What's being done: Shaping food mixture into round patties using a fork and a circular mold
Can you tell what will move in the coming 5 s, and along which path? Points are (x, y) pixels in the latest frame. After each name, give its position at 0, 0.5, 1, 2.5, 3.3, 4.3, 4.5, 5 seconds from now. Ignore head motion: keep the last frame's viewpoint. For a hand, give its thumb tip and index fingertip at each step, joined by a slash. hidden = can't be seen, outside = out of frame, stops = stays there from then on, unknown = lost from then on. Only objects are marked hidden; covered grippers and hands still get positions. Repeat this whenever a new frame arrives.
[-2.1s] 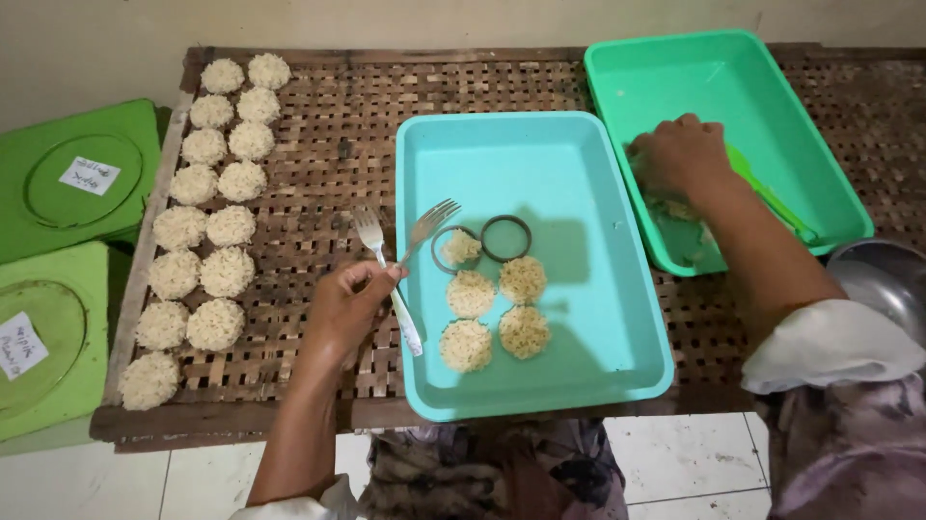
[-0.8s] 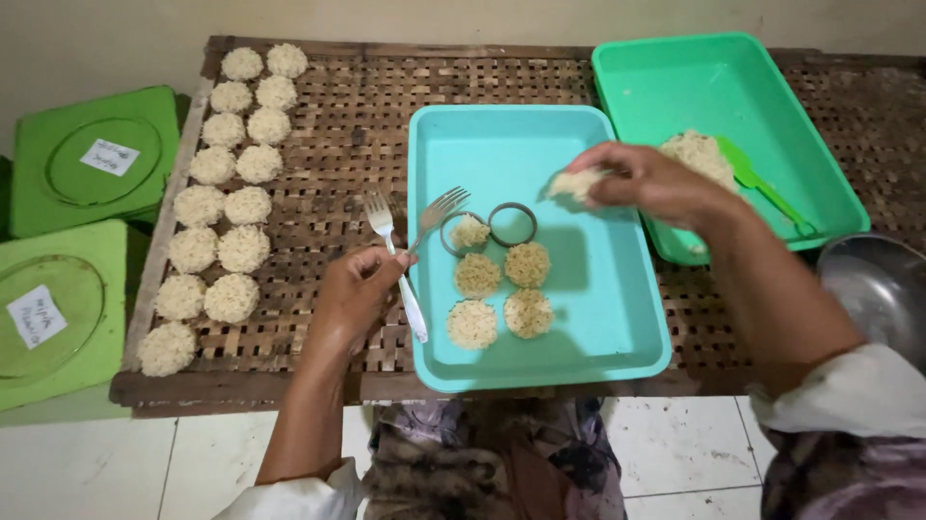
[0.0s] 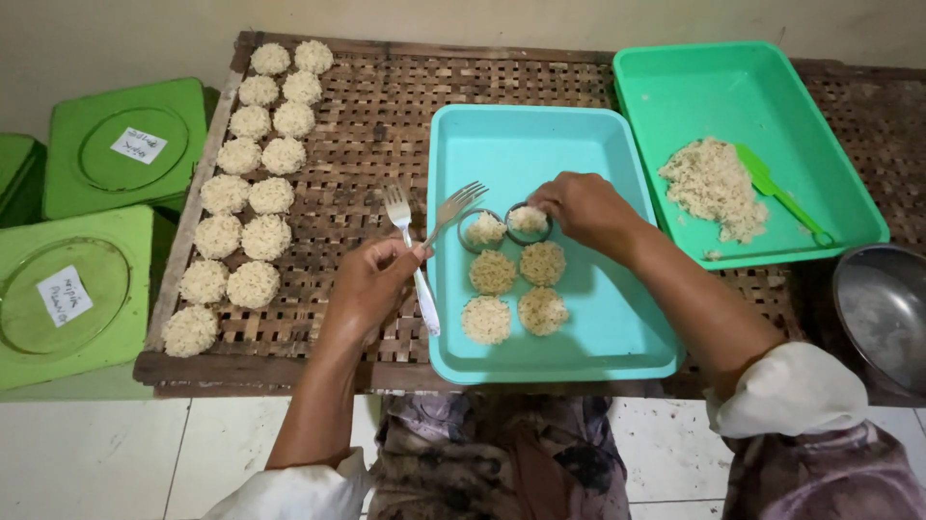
metal fork: (427, 244) (477, 178) (447, 234) (486, 242) (472, 249) (464, 243) (467, 237) (468, 237)
metal fork: (414, 261) (460, 193) (592, 165) (592, 211) (584, 203) (588, 202) (575, 204) (577, 210)
left hand: (419, 258)/(420, 272) (467, 193)/(474, 212) (441, 248)/(447, 233) (475, 264)/(488, 254) (460, 264)/(470, 251) (460, 256)/(469, 243) (465, 252)/(470, 241) (466, 245)/(473, 237)
right hand: (537, 205)/(538, 211) (484, 254)/(477, 240) (666, 145)/(661, 152) (605, 201)/(595, 206) (607, 190)/(598, 194) (600, 192)/(590, 199) (588, 195)/(580, 203) (593, 200)/(582, 207)

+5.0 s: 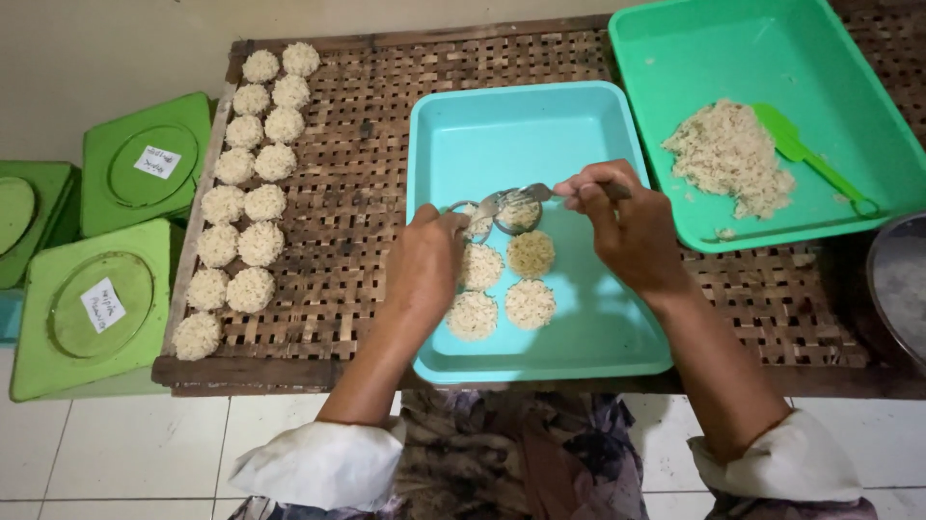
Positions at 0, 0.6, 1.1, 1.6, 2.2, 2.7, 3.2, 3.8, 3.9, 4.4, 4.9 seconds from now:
metal fork: (569, 192) (564, 188) (566, 187) (583, 192) (588, 188) (582, 189) (581, 188) (581, 189) (580, 189) (583, 186) (576, 169)
left hand: (459, 234)/(467, 225) (454, 241)/(463, 229) (461, 236)/(472, 224) (466, 232)/(477, 221) (456, 250)/(469, 237) (452, 249)/(461, 237) (457, 248)/(470, 237) stops
right hand: (585, 180)/(574, 188) (574, 179)/(566, 186) (579, 182)/(573, 186) (586, 189)/(577, 193) (613, 169)/(599, 176) (600, 167)/(590, 177) (601, 166)/(591, 176) (601, 172)/(591, 179) (600, 170)/(588, 177) (604, 166)/(594, 176) (595, 151)/(584, 156)

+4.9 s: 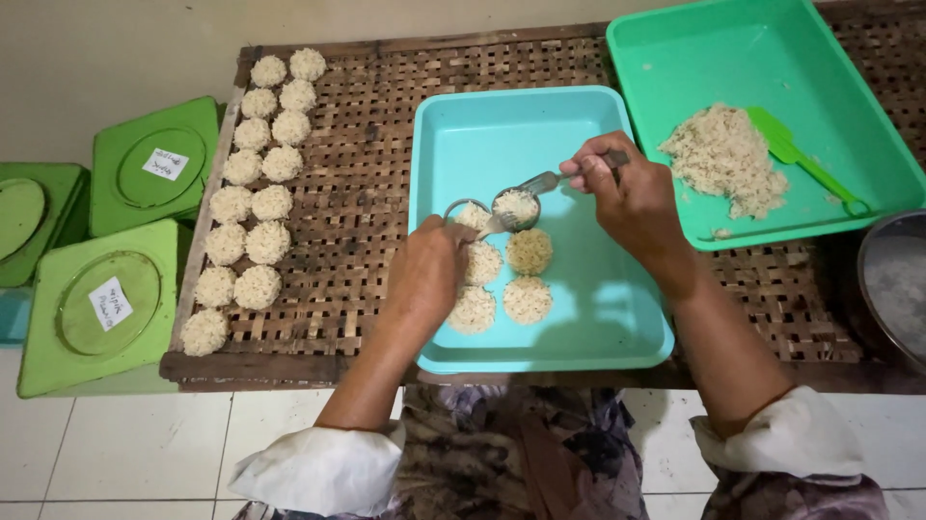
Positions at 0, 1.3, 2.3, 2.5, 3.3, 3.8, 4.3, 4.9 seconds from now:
metal fork: (469, 240) (472, 226) (447, 229) (450, 235) (452, 235) (458, 234) (459, 234) (456, 226)
metal fork: (573, 172) (567, 187) (565, 180) (562, 192) (564, 191) (574, 181) (575, 189) (582, 185)
left hand: (463, 252)/(474, 245) (467, 236)/(479, 224) (444, 239)/(452, 228) (450, 244)/(459, 237) (450, 245)/(457, 238) (455, 250)/(463, 243) (454, 245)/(465, 237) (452, 237)/(460, 225)
right hand: (591, 154)/(581, 159) (580, 179)/(568, 182) (585, 166)/(570, 173) (577, 175)/(568, 183) (584, 176)/(571, 185) (591, 166)/(581, 174) (596, 170)/(582, 179) (598, 169)/(589, 173)

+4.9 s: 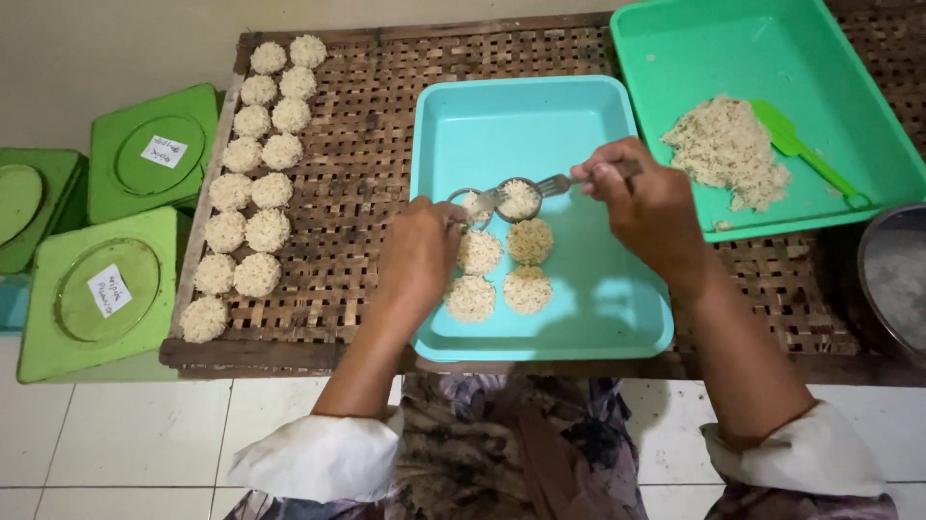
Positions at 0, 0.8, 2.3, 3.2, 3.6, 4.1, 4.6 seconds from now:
metal fork: (457, 218) (407, 231) (415, 234) (416, 240) (416, 232) (422, 233) (416, 240)
metal fork: (584, 178) (515, 183) (516, 184) (501, 175) (492, 187) (504, 196) (514, 195)
left hand: (453, 229)/(461, 217) (403, 239)/(412, 227) (412, 248)/(425, 240) (412, 254)/(419, 251) (414, 240)/(423, 233) (420, 244)/(432, 236) (407, 250)/(417, 241)
right hand: (601, 161)/(592, 165) (526, 168)/(514, 174) (528, 173)/(517, 172) (516, 155)/(499, 160) (498, 179)/(488, 177) (511, 187)/(505, 194) (529, 182)/(521, 182)

